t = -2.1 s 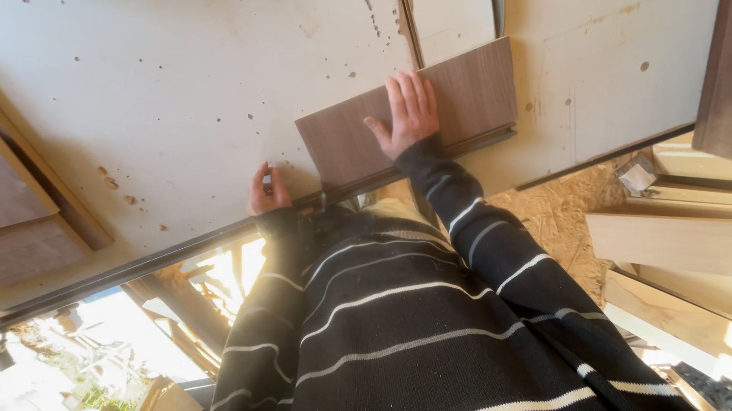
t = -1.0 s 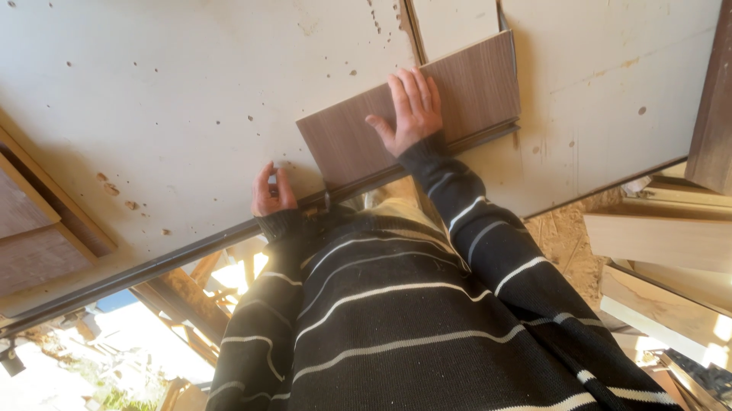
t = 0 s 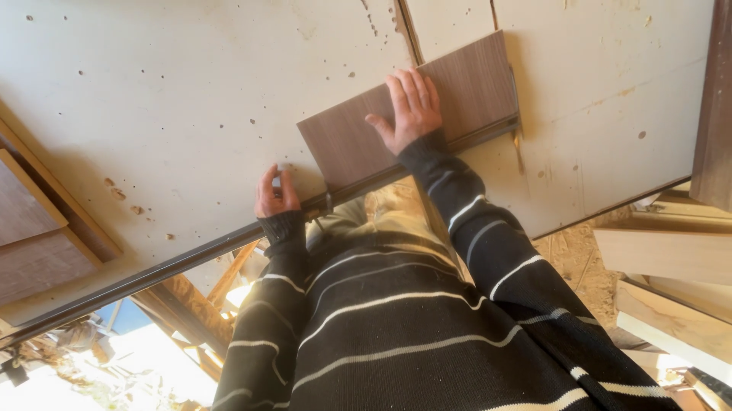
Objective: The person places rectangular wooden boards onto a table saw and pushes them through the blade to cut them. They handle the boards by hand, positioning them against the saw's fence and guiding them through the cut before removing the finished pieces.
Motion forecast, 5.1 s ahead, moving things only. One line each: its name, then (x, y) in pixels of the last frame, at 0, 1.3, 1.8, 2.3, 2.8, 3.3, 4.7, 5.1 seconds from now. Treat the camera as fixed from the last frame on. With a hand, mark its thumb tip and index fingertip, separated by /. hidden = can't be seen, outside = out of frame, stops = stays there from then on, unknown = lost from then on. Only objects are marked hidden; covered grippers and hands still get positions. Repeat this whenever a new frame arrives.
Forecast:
brown laminated board: (409, 112) (410, 124) (404, 109) (377, 121) (138, 216) outside outside outside
brown laminated board: hidden hidden hidden hidden hidden hidden (101, 50) (162, 146)
thin wooden offcut strip: (515, 97) outside hidden hidden hidden hidden hidden hidden
white sliding saw table with fence: (209, 126) (199, 95) stops
left hand: (285, 173)/(275, 164) (330, 163)/(303, 137) (323, 153)/(305, 147) (239, 161)/(232, 141) (107, 244)/(121, 238) (82, 216)/(109, 199) (99, 155)/(127, 146) (149, 178)/(161, 152)
right hand: (368, 114)/(393, 75) (516, 19)/(527, 16) (515, 57)/(521, 72) (500, 103)/(496, 83) (205, 251)/(194, 222) (51, 222)/(64, 208) (159, 141)/(162, 118) (208, 206)/(210, 177)

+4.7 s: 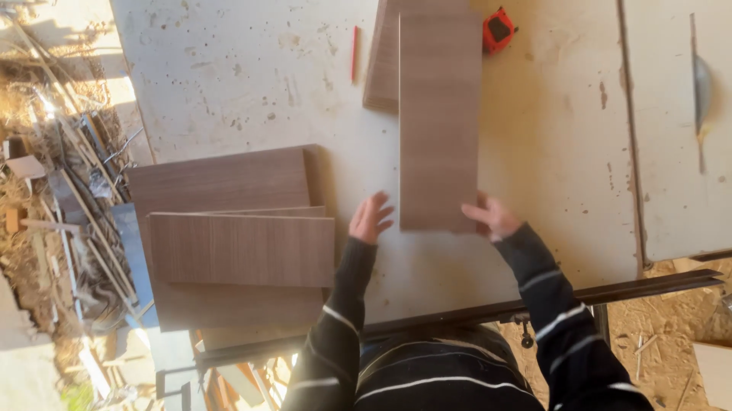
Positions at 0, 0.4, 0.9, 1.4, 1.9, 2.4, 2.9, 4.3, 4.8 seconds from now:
brown laminated board: (439, 123) (486, 208) (627, 265) (700, 300) (718, 304) (688, 256) (675, 255) (650, 265) (658, 266)
white sliding saw table with fence: (377, 154) (377, 154) (377, 154) (377, 154) (377, 154) (377, 154) (386, 177) (334, 62) (334, 42)
left hand: (378, 199)/(386, 194) (478, 234)/(475, 212) (594, 304)/(590, 280) (637, 348)/(626, 311) (654, 372)/(644, 330) (583, 310)/(570, 311) (563, 290)/(551, 282) (494, 299)/(484, 287) (487, 296)/(478, 283)
right hand: (462, 202)/(455, 182) (515, 268)/(505, 242) (672, 259)/(680, 262) (706, 264)/(711, 260) (697, 255)/(701, 257) (656, 236)/(683, 228) (642, 253)/(668, 229) (629, 251)/(651, 231) (640, 251)/(662, 232)

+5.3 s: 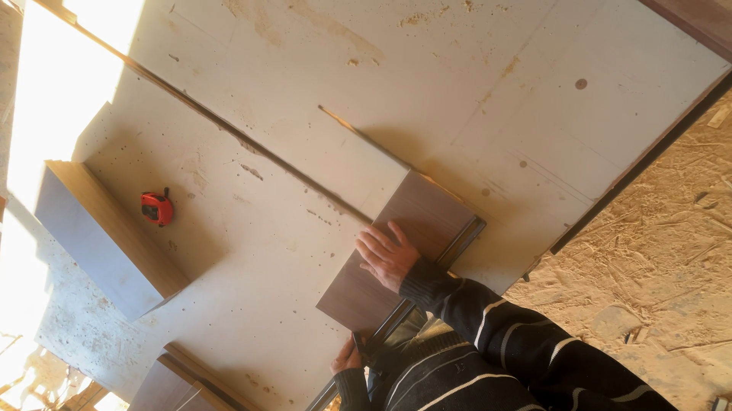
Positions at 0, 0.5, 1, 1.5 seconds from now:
brown laminated board: (397, 255) (395, 251) (391, 247) (380, 255)
white sliding saw table with fence: (200, 240) (186, 241) (179, 240) (190, 255)
right hand: (364, 263)/(360, 240) (361, 261)/(357, 238) (356, 260)/(353, 238) (348, 267)/(345, 245)

